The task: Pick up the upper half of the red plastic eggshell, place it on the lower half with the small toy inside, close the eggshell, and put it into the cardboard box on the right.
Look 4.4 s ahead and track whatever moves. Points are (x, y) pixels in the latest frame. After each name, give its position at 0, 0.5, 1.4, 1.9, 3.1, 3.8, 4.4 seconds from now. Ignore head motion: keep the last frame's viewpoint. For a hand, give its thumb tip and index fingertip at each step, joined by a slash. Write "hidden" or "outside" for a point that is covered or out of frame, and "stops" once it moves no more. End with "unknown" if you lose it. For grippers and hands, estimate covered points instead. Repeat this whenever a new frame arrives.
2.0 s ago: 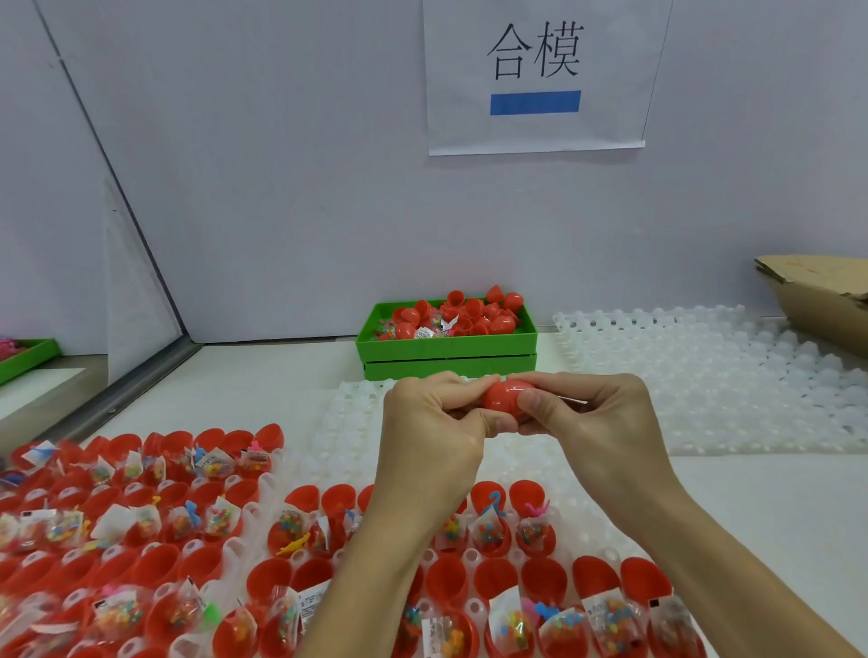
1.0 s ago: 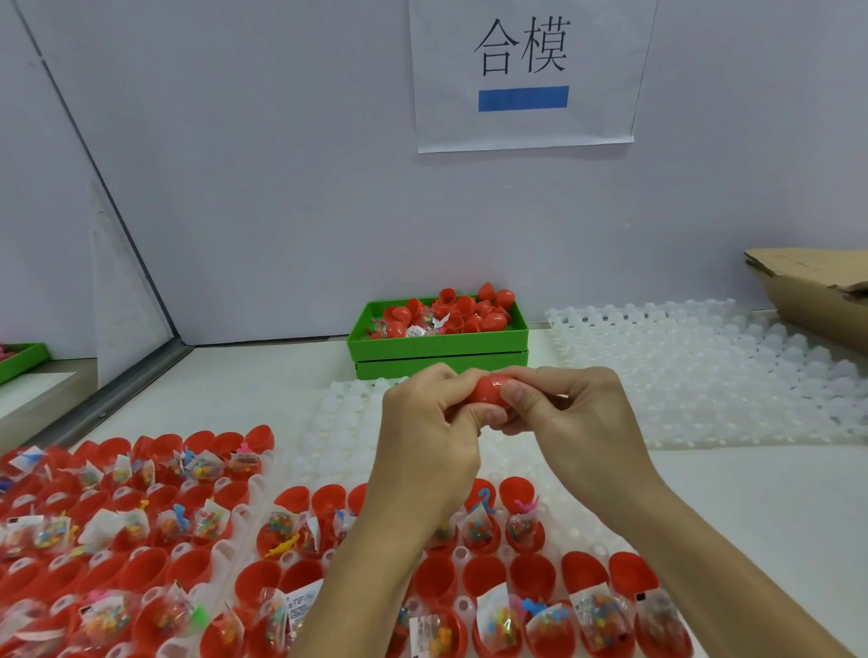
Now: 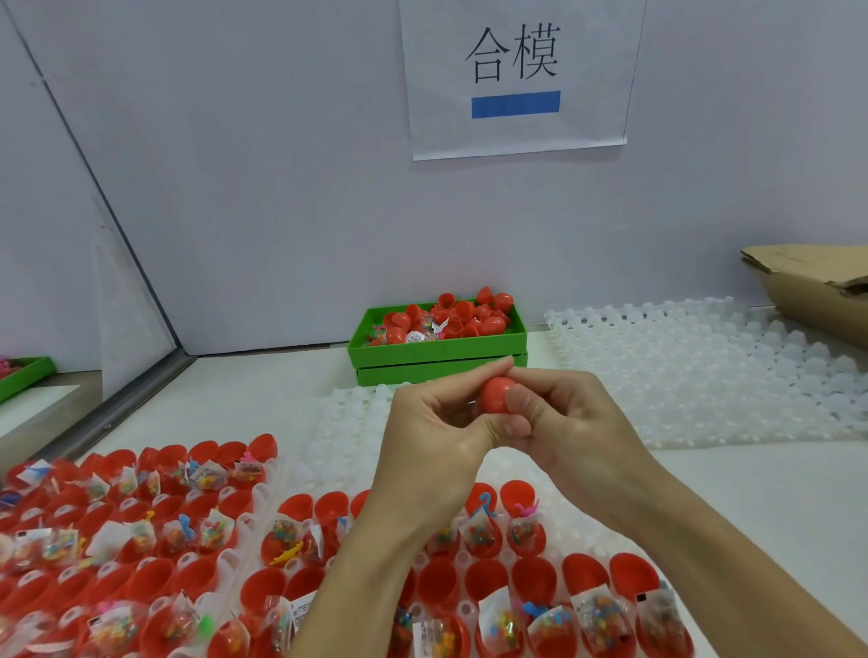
red plastic egg: (498, 396) (506, 388) (488, 389) (488, 387) (496, 387) (453, 371) (474, 377)
left hand: (521, 421)/(515, 360) (506, 390)/(500, 386) (509, 401)/(504, 365) (499, 388)/(504, 359) (509, 380)/(516, 357) (438, 361)/(475, 367) (465, 360)/(505, 374)
right hand: (493, 381)/(461, 380) (484, 420)/(502, 367) (503, 376)/(463, 380) (493, 374)/(463, 370) (510, 357)/(469, 399) (521, 356)/(497, 402) (475, 407)/(471, 360)

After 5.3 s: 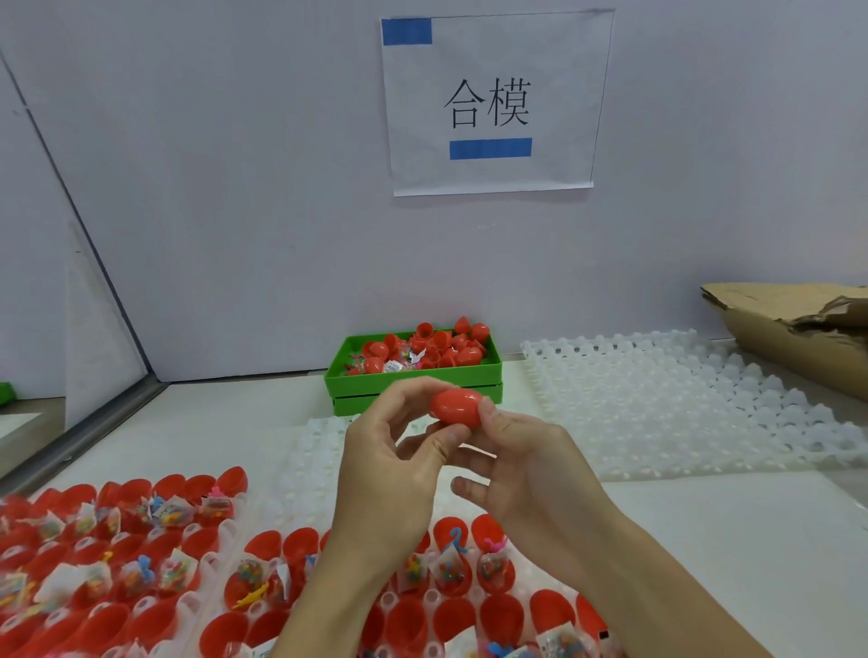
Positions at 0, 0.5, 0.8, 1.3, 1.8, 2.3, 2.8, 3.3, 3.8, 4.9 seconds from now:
red plastic egg: (458, 407) (455, 418) (464, 416) (659, 292) (829, 296) hidden hidden hidden hidden hidden
red plastic egg with pink toy: (492, 554) (492, 554) (492, 554) (492, 554) (492, 554) (492, 554) (491, 551) (491, 497) (482, 447) (480, 426)
left hand: (463, 426)/(464, 393) (468, 440)/(469, 397) (474, 433)/(467, 383) (478, 422)/(469, 379) (474, 425)/(479, 395) (436, 428)/(457, 430) (429, 425)/(446, 426) (498, 429)/(502, 428) (501, 471)/(480, 434) (490, 435)/(478, 414)
right hand: (477, 405)/(430, 417) (439, 420)/(437, 415) (458, 406)/(435, 410) (662, 298)/(653, 298) outside/(850, 231) (530, 412)/(511, 414) (468, 517)/(474, 523) (485, 456)/(491, 473) (503, 430)/(510, 447) (502, 410)/(485, 398)

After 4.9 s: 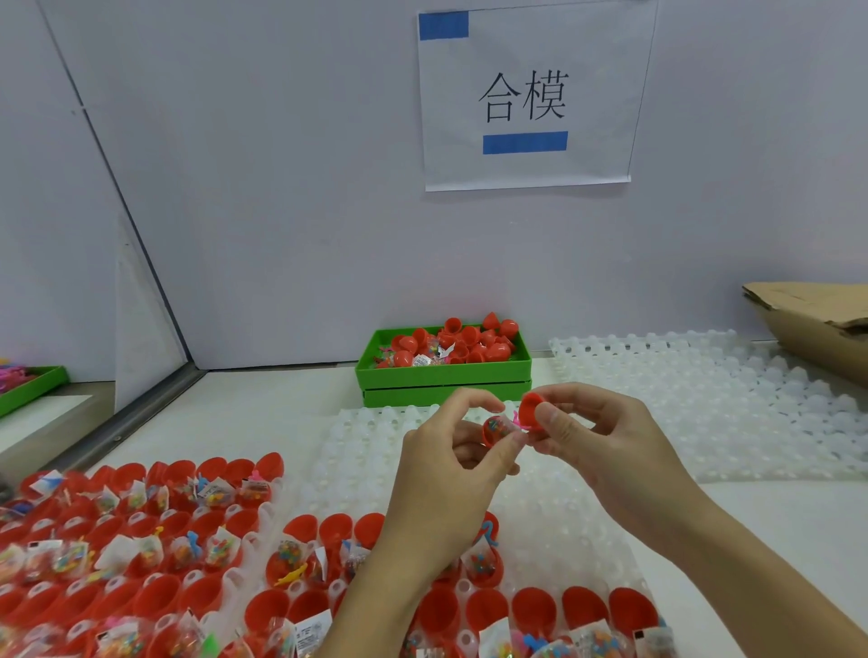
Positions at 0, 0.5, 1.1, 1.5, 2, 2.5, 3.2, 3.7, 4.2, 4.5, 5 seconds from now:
left hand: (526, 431)/(513, 410) (517, 429)/(516, 410) (508, 432)/(507, 428) (521, 422)/(511, 415) (504, 417)/(510, 413) (501, 420)/(508, 416) (511, 414)/(513, 426) (504, 415)/(516, 415) (510, 417)/(516, 412) (515, 422)/(516, 393) (523, 429)/(518, 403)
right hand: (539, 407)/(520, 394) (520, 420)/(528, 405) (516, 416)/(530, 404) (521, 412)/(533, 402) (517, 415)/(523, 389) (509, 424)/(519, 411) (509, 431)/(515, 415) (516, 417)/(518, 413) (527, 425)/(509, 390) (528, 426)/(514, 384) (517, 448)/(521, 404)

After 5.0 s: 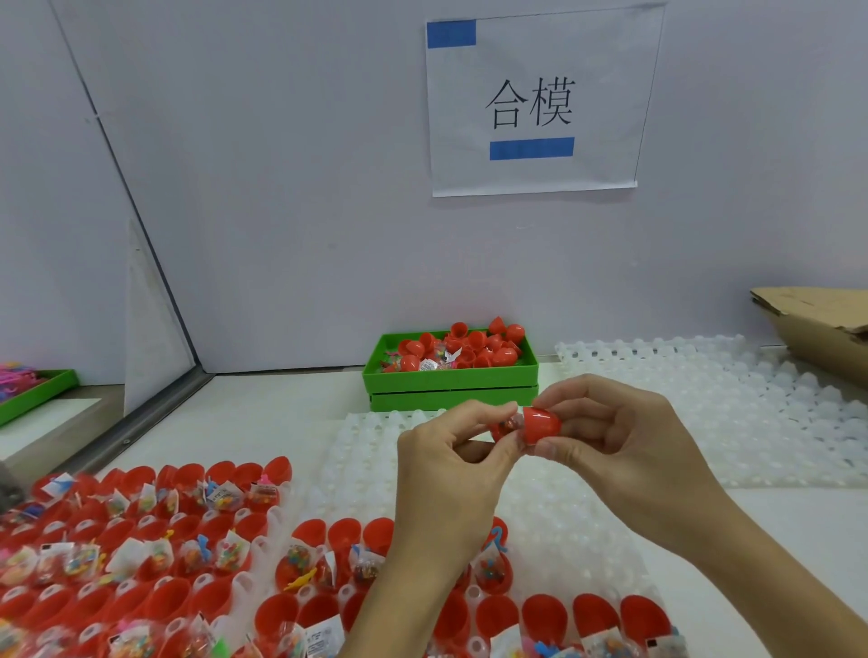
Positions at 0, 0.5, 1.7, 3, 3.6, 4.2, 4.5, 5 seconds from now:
left hand: (532, 435)/(528, 408) (521, 432)/(540, 415) (546, 447)/(534, 395) (524, 447)/(529, 410) (503, 450)/(530, 402) (513, 448)/(539, 414) (509, 452)/(541, 423) (545, 438)/(546, 416)
right hand: (527, 453)/(531, 409) (531, 442)/(535, 409) (543, 435)/(537, 410) (530, 440)/(524, 428) (520, 446)/(508, 428) (521, 434)/(497, 424) (536, 415)/(501, 446) (526, 432)/(491, 418)

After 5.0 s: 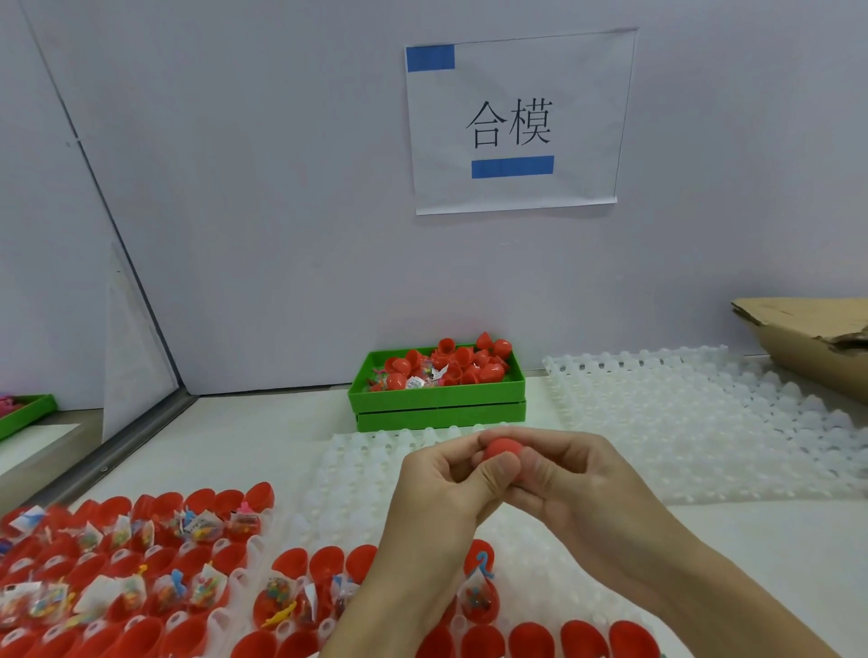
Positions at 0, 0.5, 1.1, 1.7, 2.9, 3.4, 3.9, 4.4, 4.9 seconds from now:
left hand: (526, 461)/(529, 437) (535, 465)/(530, 421) (528, 472)/(523, 437) (519, 478)/(517, 448) (529, 474)/(523, 433) (526, 465)/(510, 429) (508, 470)/(516, 419) (478, 474)/(512, 431) (475, 464)/(497, 428)
right hand: (508, 455)/(473, 440) (516, 451)/(483, 431) (521, 435)/(496, 428) (517, 453)/(497, 437) (520, 453)/(502, 433) (523, 462)/(507, 426) (514, 470)/(506, 426) (512, 477)/(498, 446) (512, 481)/(484, 458)

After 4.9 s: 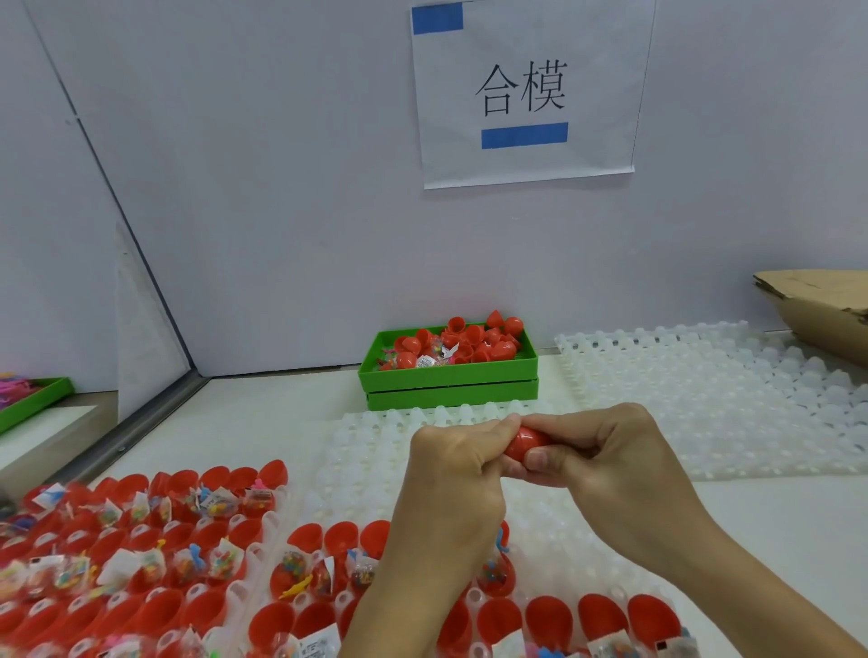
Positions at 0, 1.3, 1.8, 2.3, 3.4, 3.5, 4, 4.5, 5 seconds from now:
red plastic egg with pink toy: (526, 444) (522, 434) (543, 425) (519, 422) (509, 415) (508, 414) (521, 409) (508, 412) (509, 425)
left hand: (489, 439)/(511, 403) (529, 432)/(552, 415) (533, 435)/(548, 400) (516, 422)/(509, 392) (486, 400)/(521, 409) (498, 402)/(511, 409) (542, 433)/(520, 369) (528, 435)/(511, 372) (538, 447)/(522, 387)
right hand: (527, 456)/(500, 432) (525, 410)/(486, 426) (554, 383)/(508, 416) (530, 427)/(517, 406) (525, 428)/(515, 394) (517, 438)/(511, 391) (531, 422)/(512, 387) (523, 425)/(503, 389) (527, 434)/(495, 417)

